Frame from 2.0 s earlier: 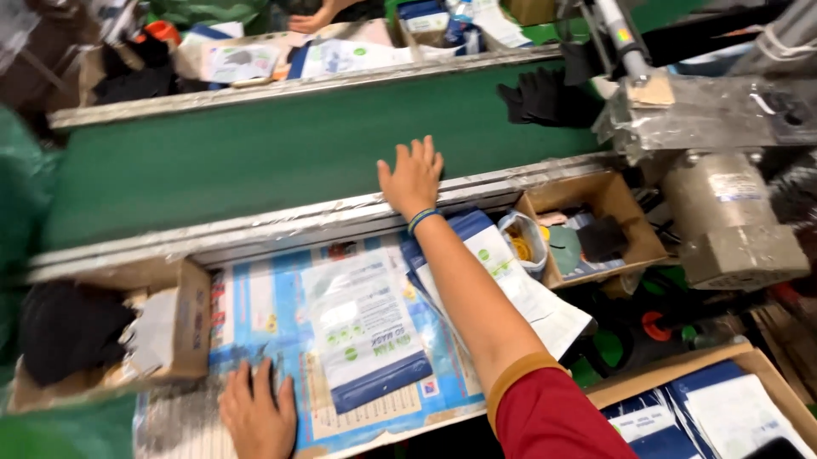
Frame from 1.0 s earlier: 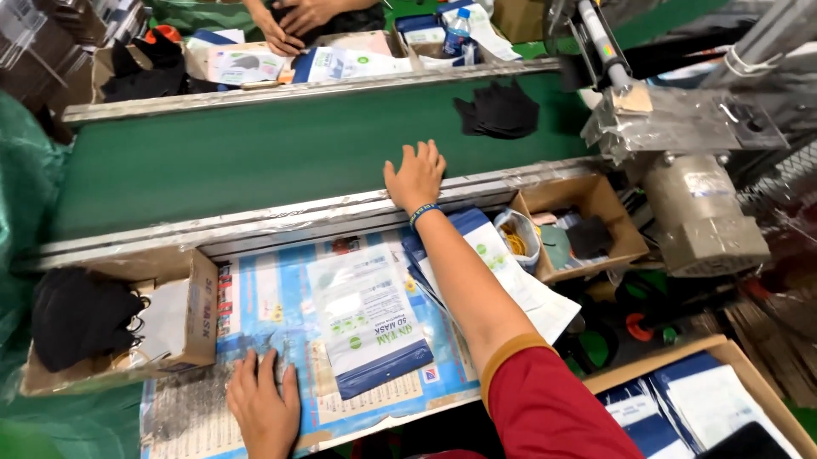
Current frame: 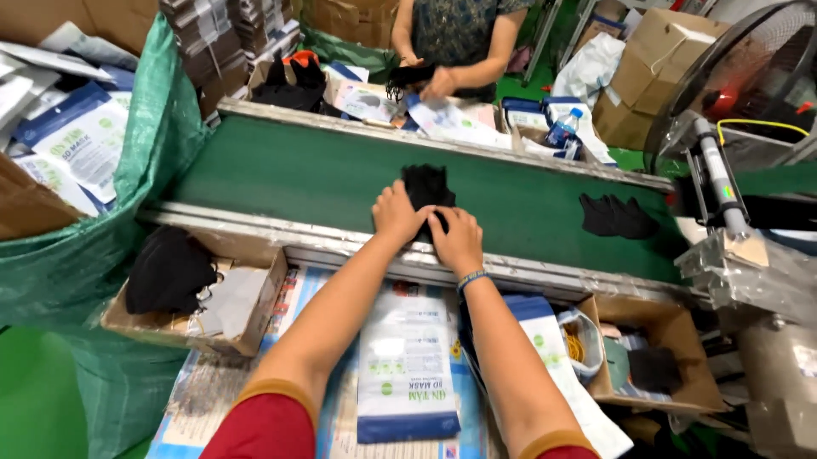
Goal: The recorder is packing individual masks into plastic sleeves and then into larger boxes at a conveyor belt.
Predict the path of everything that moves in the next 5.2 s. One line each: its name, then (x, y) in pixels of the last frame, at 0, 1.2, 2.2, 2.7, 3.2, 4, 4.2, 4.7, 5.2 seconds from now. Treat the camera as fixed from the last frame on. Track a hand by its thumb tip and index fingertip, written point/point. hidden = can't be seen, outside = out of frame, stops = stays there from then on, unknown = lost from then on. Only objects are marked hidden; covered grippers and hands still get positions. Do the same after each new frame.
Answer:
bunch of black face masks: (428, 194) (343, 439) hidden hidden (380, 447) (341, 422) hidden hidden hidden
white and blue plastic mask sleeve: (406, 363) (406, 363) (409, 373) (413, 377) (420, 418) (402, 425) (400, 423) outside outside
left hand: (427, 207)/(398, 192) outside/(296, 425) outside outside outside/(375, 424) (357, 429)/(363, 416) (363, 458)/(379, 433) outside outside
right hand: (428, 219)/(436, 210) outside/(337, 457) (420, 427)/(417, 422) (410, 429)/(397, 418) (424, 423)/(409, 412) outside/(345, 447) outside outside outside

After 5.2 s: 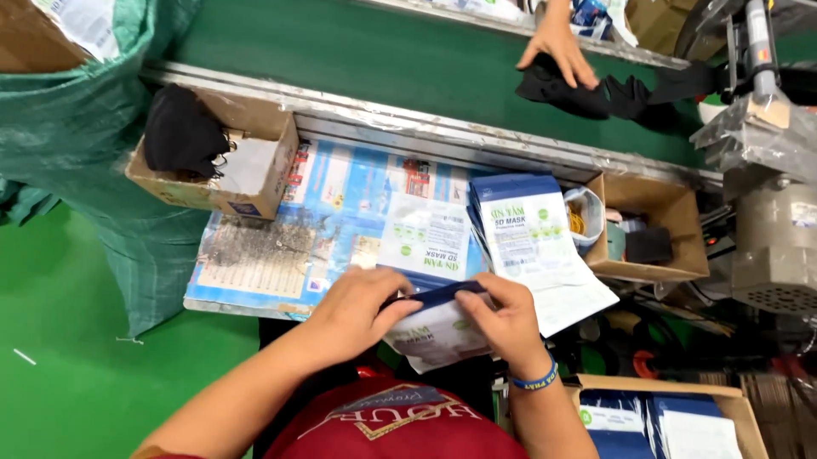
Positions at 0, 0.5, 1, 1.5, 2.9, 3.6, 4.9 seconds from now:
white and blue plastic mask sleeve: (440, 326) (451, 324) (466, 332) hidden hidden hidden hidden
white and blue plastic mask sleeve: (527, 233) (527, 233) (527, 233) (527, 233) (477, 241) (443, 225) (421, 231)
bunch of black face masks: (634, 102) (634, 102) (634, 102) (634, 102) (634, 102) (634, 102) (542, 68)
left hand: (413, 307)/(405, 300) (427, 315)/(420, 301) (435, 313)/(428, 313) (368, 244)/(366, 226) (481, 206)/(483, 203) (345, 114)/(345, 113) (322, 80)/(317, 85)
right hand: (461, 298)/(459, 294) (471, 314)/(473, 312) (536, 294)/(525, 291) (448, 294)/(464, 268) (496, 230)/(500, 192) (485, 231)/(477, 218) (535, 87)/(565, 79)

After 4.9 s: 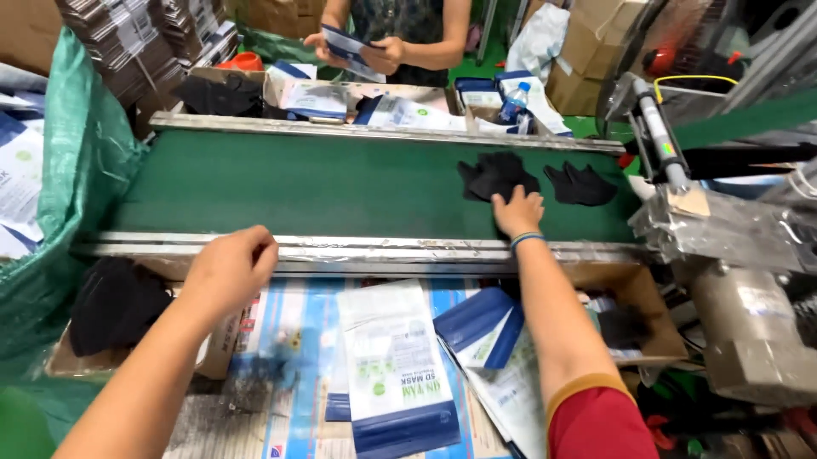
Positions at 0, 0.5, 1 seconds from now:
bunch of black face masks: (498, 176) (395, 195) (371, 281)
left hand: (271, 246)/(267, 248) (343, 213)/(307, 220) (368, 294)/(349, 255)
right hand: (493, 194)/(521, 184) (390, 224)/(414, 202) (412, 279)/(405, 254)

